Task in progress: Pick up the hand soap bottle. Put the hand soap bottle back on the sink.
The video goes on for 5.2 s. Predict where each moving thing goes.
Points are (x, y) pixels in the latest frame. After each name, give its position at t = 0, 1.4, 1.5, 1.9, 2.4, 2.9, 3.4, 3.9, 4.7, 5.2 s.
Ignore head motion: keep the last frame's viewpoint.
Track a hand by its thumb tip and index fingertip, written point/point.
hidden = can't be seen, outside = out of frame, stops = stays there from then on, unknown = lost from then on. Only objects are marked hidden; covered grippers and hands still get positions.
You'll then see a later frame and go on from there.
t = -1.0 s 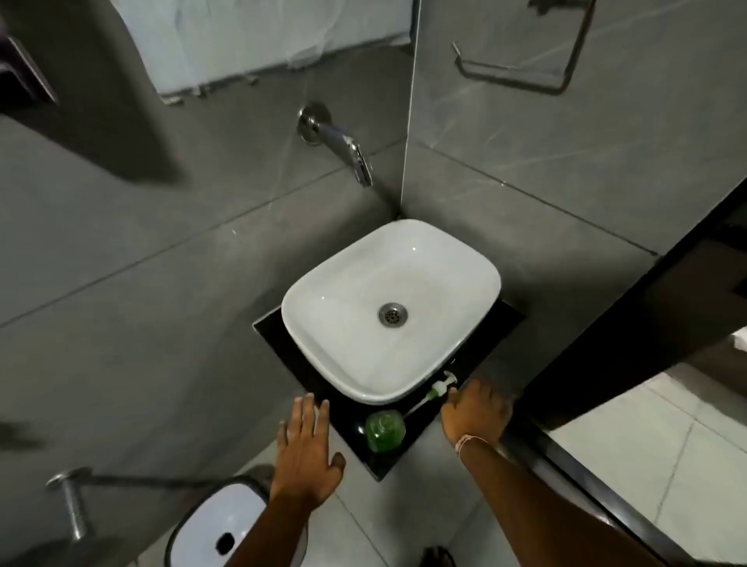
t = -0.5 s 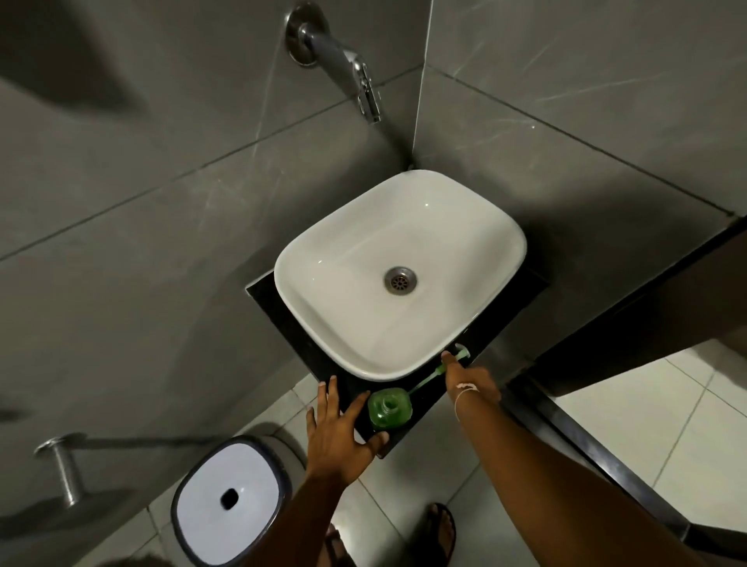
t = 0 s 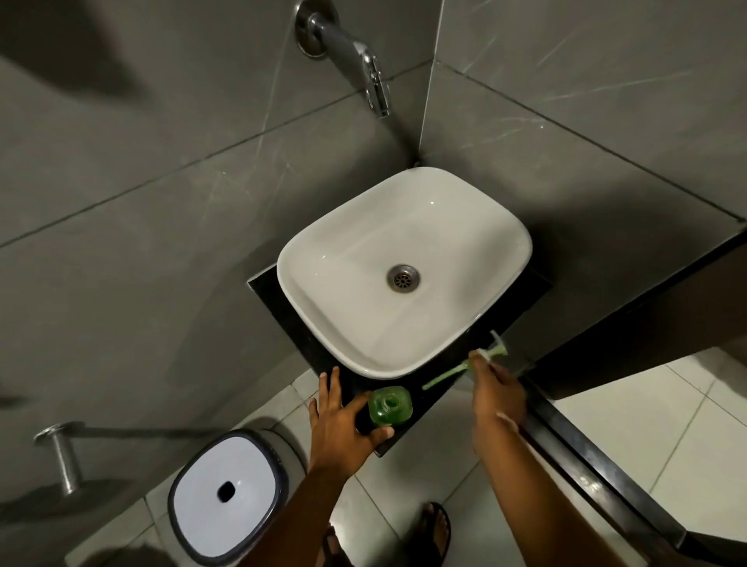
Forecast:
white soap pump with dip tube: (476, 360) (390, 393) (390, 394) (395, 394) (395, 404) (393, 402) (390, 399) (392, 397) (396, 398) (396, 402)
right hand: (473, 350)/(475, 364) (376, 414)/(395, 383) (380, 414)/(392, 389) (381, 415)/(393, 392) (370, 407)/(395, 399) (372, 411)/(394, 391) (379, 412)/(389, 383) (382, 413)/(393, 396) (382, 415)/(394, 397) (375, 411)/(395, 396)

